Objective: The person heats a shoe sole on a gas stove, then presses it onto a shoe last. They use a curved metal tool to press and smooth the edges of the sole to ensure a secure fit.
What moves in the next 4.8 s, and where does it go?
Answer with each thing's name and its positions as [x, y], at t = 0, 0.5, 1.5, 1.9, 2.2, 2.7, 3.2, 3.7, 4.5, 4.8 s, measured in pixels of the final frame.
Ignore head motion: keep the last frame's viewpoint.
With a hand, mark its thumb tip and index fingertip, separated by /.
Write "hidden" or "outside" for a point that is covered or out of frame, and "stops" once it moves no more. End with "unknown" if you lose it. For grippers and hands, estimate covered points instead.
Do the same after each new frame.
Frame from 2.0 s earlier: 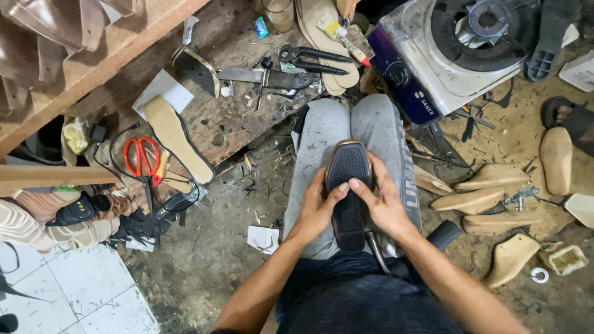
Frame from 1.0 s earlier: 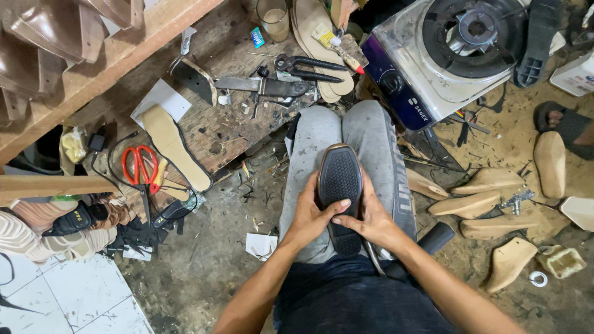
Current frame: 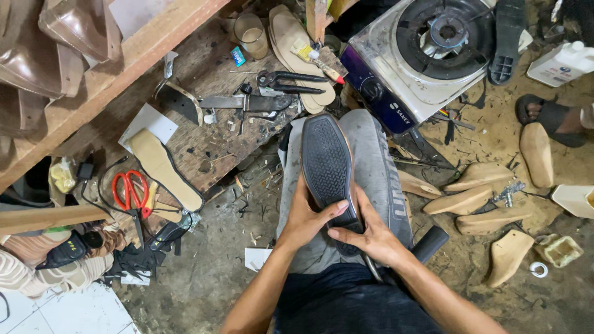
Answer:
bronze shoe with black sole on a wooden last: [331, 181] [333, 178] [340, 160] [337, 185] [327, 192] [337, 219] [338, 229] [338, 222] [343, 218] [348, 224]
curved metal cobbler's hammer with black handle: [394, 269] [394, 269] [394, 269] [394, 269] [397, 275] [436, 283] [402, 211] [398, 197] [390, 159] [382, 139]
left hand: [345, 204]/[320, 160] [348, 198]/[321, 155] [342, 156]/[333, 132] [298, 138]/[328, 114] [295, 140]/[311, 117] [327, 160]/[347, 160] [334, 154]/[353, 172] [329, 148]/[353, 170] [336, 150]/[360, 173] [342, 155]/[363, 174]
right hand: [331, 235]/[345, 182] [331, 231]/[348, 179] [340, 213]/[362, 160] [365, 231]/[341, 198] [411, 282]/[390, 264] [426, 308]/[418, 279] [391, 214]/[381, 205] [380, 206]/[374, 199] [373, 178]/[371, 169] [368, 171]/[359, 161]

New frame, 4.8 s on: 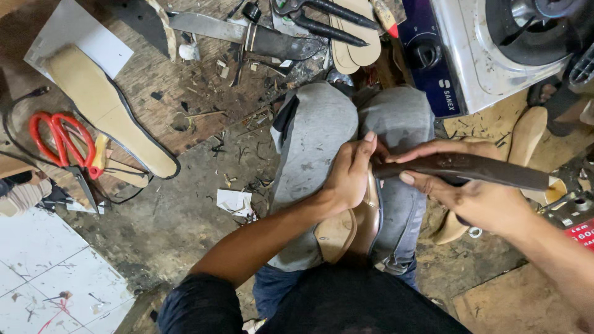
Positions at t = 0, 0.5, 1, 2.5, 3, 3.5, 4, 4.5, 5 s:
bronze shoe with black sole on a wooden last: [357, 218] [368, 228] [420, 243] [391, 249] [365, 245] [361, 193] [355, 184] stops
curved metal cobbler's hammer with black handle: [459, 169] [502, 207] [482, 279] [526, 312] [452, 298] [447, 300] [444, 283] [448, 275] [451, 234]
left hand: [369, 137]/[385, 161] [399, 139]/[419, 158] [475, 203]/[485, 201] [458, 255]/[454, 253] [358, 243]/[305, 218] [373, 212]/[375, 194] [369, 214]/[352, 188] [368, 215]/[355, 187] [371, 219]/[358, 187]
right hand: [408, 181]/[399, 163] [454, 209]/[446, 184] [472, 281]/[475, 249] [466, 293]/[463, 262] [423, 297]/[419, 276] [423, 297]/[422, 277] [414, 278]/[415, 261] [412, 264]/[416, 247] [415, 234]/[418, 220]

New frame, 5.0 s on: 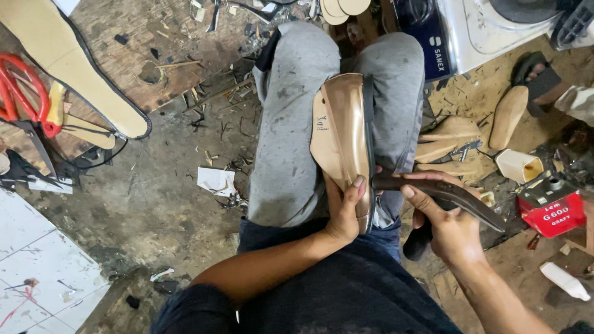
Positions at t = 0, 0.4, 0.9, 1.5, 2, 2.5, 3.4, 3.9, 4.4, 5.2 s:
bronze shoe with black sole on a wooden last: [345, 144] [349, 145] [347, 151] [381, 119] [382, 123] [362, 130] [358, 139] [346, 141] [341, 143] [345, 153]
curved metal cobbler's hammer with black handle: [439, 193] [429, 146] [454, 162] outside [553, 330] outside outside outside [455, 244] [464, 182]
left hand: [358, 180]/[345, 151] [364, 182]/[350, 156] [362, 167]/[366, 155] [359, 78]/[399, 76] [361, 83]/[401, 85] [360, 120]/[375, 127] [362, 138]/[365, 130] [356, 159]/[363, 151] [344, 168]/[347, 156] [359, 188]/[342, 155]
right hand: [403, 192]/[406, 180] [399, 157]/[404, 147] [408, 129]/[406, 115] [501, 197]/[498, 169] [496, 203]/[495, 175] [434, 243]/[445, 229] [426, 256]/[439, 241] [418, 243]/[410, 221] [399, 196]/[399, 181] [416, 147]/[407, 132]

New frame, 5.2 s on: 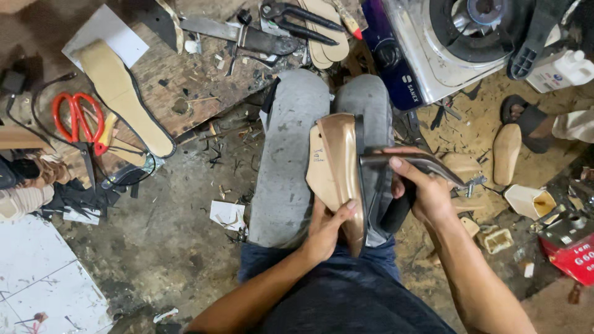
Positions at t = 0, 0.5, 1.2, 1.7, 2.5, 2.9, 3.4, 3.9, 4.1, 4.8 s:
bronze shoe with black sole on a wooden last: [338, 174] [335, 196] [337, 176] [333, 189] [365, 64] [387, 87] [377, 88] [367, 60] [397, 39] outside
curved metal cobbler's hammer with black handle: [413, 165] [411, 188] [403, 137] [409, 151] outside stops
left hand: [351, 204]/[336, 177] [346, 148]/[347, 138] [348, 135]/[351, 130] [324, 154]/[331, 145] [344, 78]/[349, 35] [350, 117]/[365, 50] [339, 121]/[361, 43] [352, 84]/[353, 26] [382, 35]/[398, 49] outside
right hand: [395, 162]/[388, 151] [403, 193]/[396, 179] [394, 164]/[392, 156] [398, 159]/[391, 150] [541, 33]/[556, 4] [483, 44]/[454, 45] [479, 51]/[453, 50] [450, 169]/[446, 151] [345, 209]/[338, 200] [335, 198]/[331, 189]

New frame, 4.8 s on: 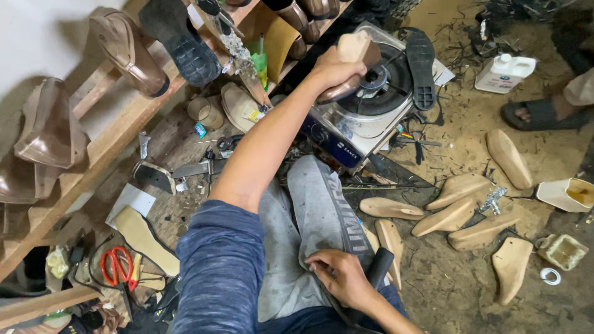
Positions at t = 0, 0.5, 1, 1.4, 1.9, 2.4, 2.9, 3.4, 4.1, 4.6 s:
bronze shoe with black sole on a wooden last: [351, 65] [354, 57] [333, 128] [285, 223] [296, 262] [298, 265] [291, 255] [296, 265] [299, 257] [267, 250]
curved metal cobbler's hammer with black handle: [364, 292] [364, 292] [357, 311] [378, 303] [384, 242] [368, 245] [366, 226] [373, 243] [365, 208] [361, 242]
left hand: [372, 67]/[349, 53] [343, 84]/[353, 49] [302, 135]/[333, 132] [286, 233]/[282, 213] [286, 233]/[290, 214] [295, 234]/[304, 219] [295, 234]/[306, 216] [299, 237]/[307, 224] [299, 229]/[307, 214] [266, 241]/[267, 226]
right hand: [316, 267]/[309, 260] [318, 267]/[308, 260] [364, 319]/[345, 306] [382, 314]/[365, 292] [358, 249]/[352, 237] [342, 244]/[340, 234] [331, 234]/[327, 224] [351, 241]/[346, 231] [332, 218]/[330, 211] [339, 249]/[332, 232]

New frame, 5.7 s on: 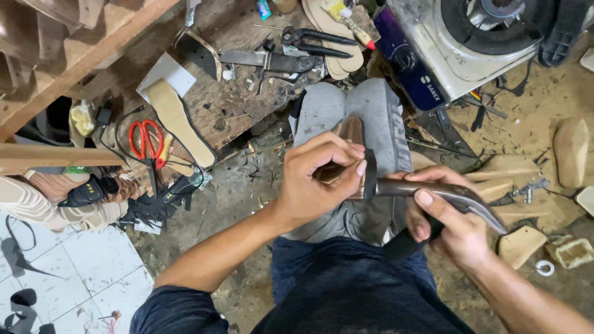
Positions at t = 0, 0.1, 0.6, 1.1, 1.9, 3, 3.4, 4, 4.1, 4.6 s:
bronze shoe with black sole on a wooden last: [351, 162] [352, 161] [339, 186] [353, 189] [354, 191] [358, 191] stops
curved metal cobbler's hammer with black handle: [439, 196] [456, 197] [431, 217] [442, 247] [474, 170] [471, 166] [452, 211] [433, 229] [433, 220] [420, 199]
left hand: [361, 167]/[349, 165] [364, 170]/[352, 169] [321, 183]/[303, 159] [351, 209]/[355, 197] [356, 211]/[358, 196] [361, 213]/[358, 200] stops
right hand: [419, 197]/[409, 180] [423, 197]/[416, 181] [419, 220]/[407, 207] [416, 243]/[411, 235] [457, 156]/[441, 153] [468, 153]/[460, 151] [440, 209]/[434, 200] [409, 222]/[410, 218] [399, 216]/[402, 210] [398, 192]/[404, 190]

